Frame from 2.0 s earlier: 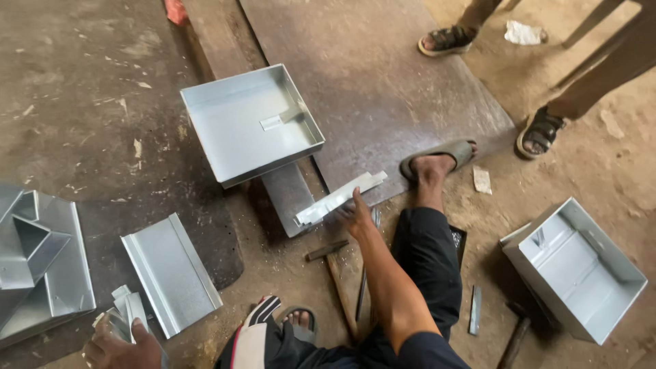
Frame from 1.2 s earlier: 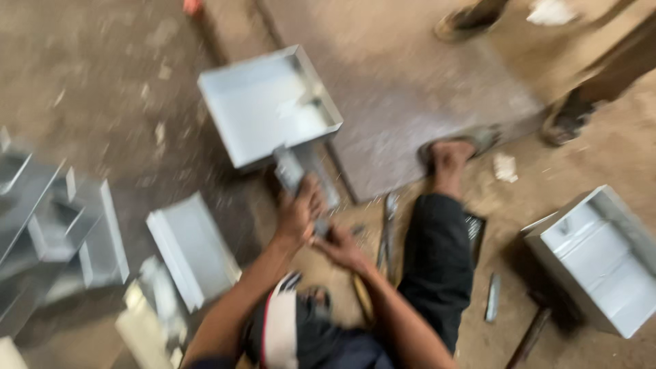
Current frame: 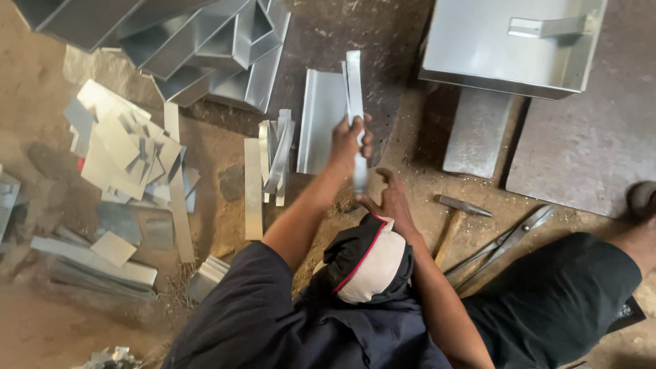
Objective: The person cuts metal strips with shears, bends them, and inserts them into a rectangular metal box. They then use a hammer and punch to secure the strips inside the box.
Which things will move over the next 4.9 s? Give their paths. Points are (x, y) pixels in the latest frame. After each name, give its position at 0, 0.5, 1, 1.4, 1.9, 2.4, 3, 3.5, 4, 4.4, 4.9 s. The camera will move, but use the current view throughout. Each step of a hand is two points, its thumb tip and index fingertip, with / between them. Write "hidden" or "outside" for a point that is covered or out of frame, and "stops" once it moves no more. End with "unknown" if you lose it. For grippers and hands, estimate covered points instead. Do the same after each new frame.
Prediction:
bunch of thin metal strips: (356, 118) (323, 121) (356, 117) (446, 135) (447, 208) (471, 161) (515, 110) (501, 116) (466, 140) (460, 157) (468, 156)
long metal shears: (502, 246) (502, 246) (502, 246) (502, 246) (502, 246) (502, 246) (493, 239) (460, 207) (441, 213) (438, 216) (442, 212)
left hand: (361, 112)/(371, 117) (331, 103)/(338, 108) (359, 109)/(365, 111) (448, 136)/(451, 125) (452, 226)/(468, 214) (453, 171)/(468, 152) (501, 123)/(511, 96) (483, 129)/(494, 107) (457, 147)/(465, 131) (448, 165)/(458, 147) (452, 162)/(465, 144)
right hand: (363, 191)/(373, 175) (412, 241)/(413, 240) (410, 211)/(415, 202) (436, 205)/(438, 210) (477, 254)/(480, 260) (552, 244)/(585, 240) (485, 231)/(479, 232) (447, 229)/(443, 221) (432, 228)/(431, 217) (429, 225)/(418, 226) (429, 220)/(421, 233)

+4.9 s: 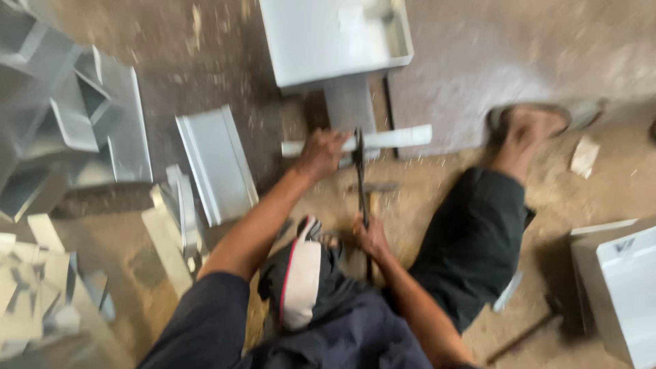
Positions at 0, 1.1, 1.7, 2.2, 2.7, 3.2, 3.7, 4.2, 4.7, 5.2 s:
bunch of thin metal strips: (358, 142) (350, 142) (351, 142) (346, 147) (349, 145) (346, 148) (355, 144) (409, 142) (404, 132) (408, 149)
long metal shears: (363, 197) (363, 192) (360, 191) (360, 186) (363, 191) (360, 191) (360, 194) (416, 203) (433, 196) (433, 196)
left hand: (348, 153)/(351, 133) (352, 151)/(352, 132) (352, 151)/(353, 134) (351, 158)/(347, 137) (352, 153)/(352, 135) (347, 157)/(345, 141) (357, 150)/(355, 146) (337, 158)/(337, 145) (415, 134)/(413, 113) (413, 154)/(421, 137)
right hand: (354, 210)/(353, 224) (358, 198)/(349, 202) (351, 202)/(353, 213) (349, 202)/(344, 210) (352, 205)/(347, 205) (350, 206)/(349, 207) (345, 197)/(354, 199) (402, 208)/(402, 222) (409, 158)/(415, 173) (416, 171)/(418, 180)

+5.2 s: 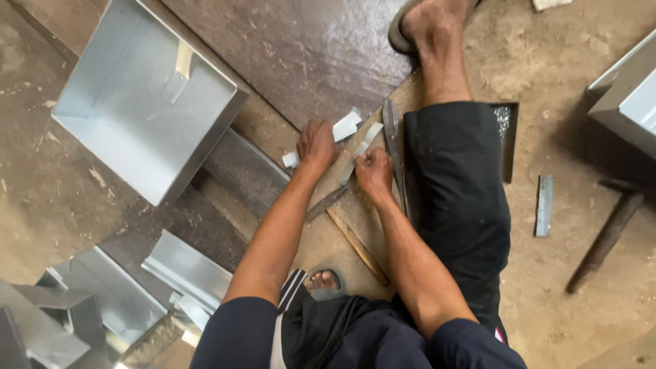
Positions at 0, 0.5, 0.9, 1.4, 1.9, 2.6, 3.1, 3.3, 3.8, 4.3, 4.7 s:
bunch of thin metal strips: (326, 138) (318, 137) (273, 198) (210, 268) (187, 314) (189, 327) hidden hidden hidden hidden hidden
short metal strip: hidden hidden hidden hidden hidden hidden (187, 201) (222, 172) (251, 190) (299, 166) (199, 178)
left hand: (339, 135)/(332, 115) (316, 114)/(330, 115) (271, 183)/(276, 175) (198, 244)/(192, 243) (203, 315)/(180, 322) (170, 331)/(160, 332) (144, 205)/(38, 140) (150, 151)/(81, 107) (123, 182)/(160, 141) (210, 156)/(269, 158) (147, 176)/(176, 159)
right hand: (354, 149)/(364, 156) (349, 154)/(351, 149) (313, 215)/(317, 180) (314, 199)/(317, 189) (353, 205)/(358, 199) (325, 231)/(329, 217) (257, 233)/(254, 221) (300, 201)/(293, 183) (299, 198)/(300, 208) (353, 185)/(352, 187) (277, 189)/(286, 200)

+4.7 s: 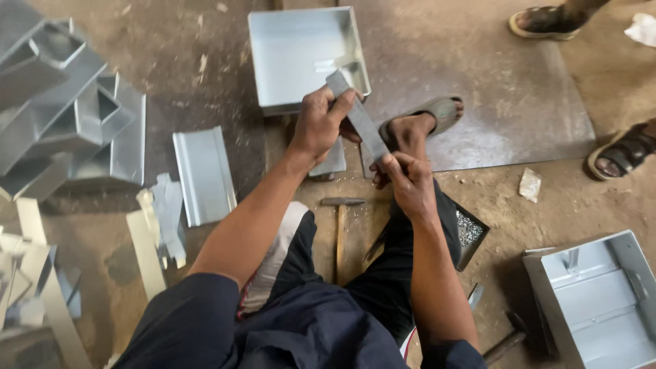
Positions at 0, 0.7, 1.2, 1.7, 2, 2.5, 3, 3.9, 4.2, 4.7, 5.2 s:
short metal strip: (359, 118) (336, 137) (253, 153) (243, 188) (233, 200) (217, 177) (214, 167) stops
left hand: (351, 94)/(359, 101) (335, 114)/(345, 126) (249, 133)/(263, 143) (243, 178)/(253, 185) (240, 206)/(248, 198) (234, 181)/(221, 176) (229, 169)/(216, 160) (222, 169)/(210, 159) (221, 167)/(209, 157) (209, 176)/(198, 161) (210, 174)/(203, 159)
right hand: (386, 156)/(375, 168) (357, 172)/(351, 185) (293, 186)/(284, 196) (278, 217)/(280, 222) (263, 228)/(262, 233) (280, 232)/(279, 238) (279, 232)/(279, 236) (288, 236)/(289, 240) (289, 235)/(289, 238) (292, 237)/(291, 240) (295, 237)/(294, 240)

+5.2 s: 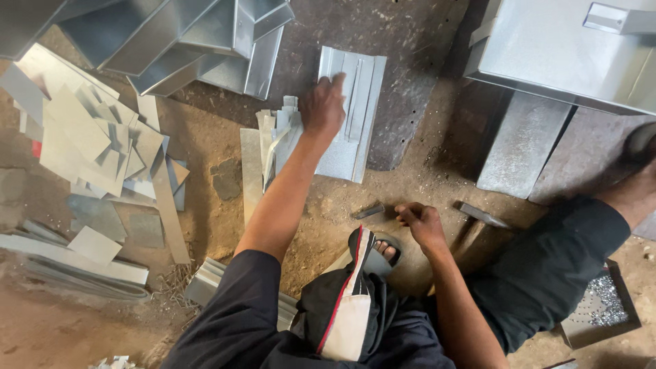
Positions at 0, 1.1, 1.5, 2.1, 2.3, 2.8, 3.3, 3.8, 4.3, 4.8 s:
flat metal panel with folded edges: (346, 113) (346, 113) (346, 113) (346, 113) (346, 113) (346, 113) (346, 113) (346, 113) (346, 113) (360, 115)
short metal strip: hidden (382, 189) (379, 214) (390, 189) (350, 117) (340, 100) stops
short metal strip: hidden hidden hidden hidden hidden hidden (270, 144) (334, 150) (361, 150) (387, 146)
left hand: (342, 97)/(342, 75) (372, 207)/(371, 180) (393, 212)/(373, 210) (375, 192)/(374, 190) (345, 126)/(342, 116) (338, 99)/(327, 83) (271, 148)/(261, 144) (327, 148)/(324, 138) (347, 127)/(344, 114) (335, 102)/(333, 94)
right hand: (401, 209)/(397, 209) (390, 177)/(382, 179) (399, 198)/(400, 203) (406, 180)/(405, 180) (408, 188)/(406, 183) (413, 220)/(411, 216) (402, 219)/(402, 216) (353, 196)/(354, 197) (369, 194)/(365, 197) (392, 185)/(388, 178)

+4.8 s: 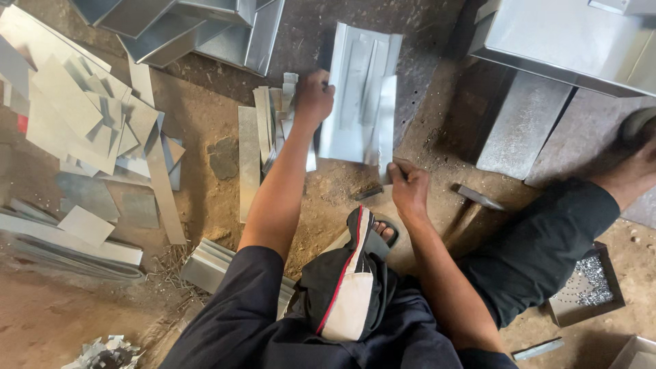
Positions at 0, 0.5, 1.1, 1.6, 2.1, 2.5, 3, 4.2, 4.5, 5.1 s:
flat metal panel with folded edges: (360, 94) (375, 96) stops
short metal strip: (386, 128) (364, 116) (365, 106) (361, 104) (361, 104) hidden hidden hidden hidden hidden
short metal strip: hidden hidden hidden hidden (295, 157) (367, 154) (380, 113) (388, 114) stops
short metal strip: hidden hidden hidden hidden hidden hidden hidden (287, 130) (279, 134) (375, 117)
left hand: (334, 81)/(333, 72) (350, 96)/(338, 70) (372, 126)/(379, 77) (329, 108)/(306, 79) (282, 134)/(273, 124) (358, 134)/(363, 140) (384, 88)/(371, 88) (299, 143)/(277, 122) (280, 145)/(266, 130) (375, 103)/(366, 89)
right hand: (390, 167)/(387, 160) (370, 147)/(377, 144) (383, 163)/(385, 161) (388, 182)/(389, 180) (360, 186)/(361, 181) (377, 187)/(374, 183) (402, 175)/(399, 172) (382, 186)/(381, 183) (369, 193)/(369, 189) (389, 190)/(391, 190)

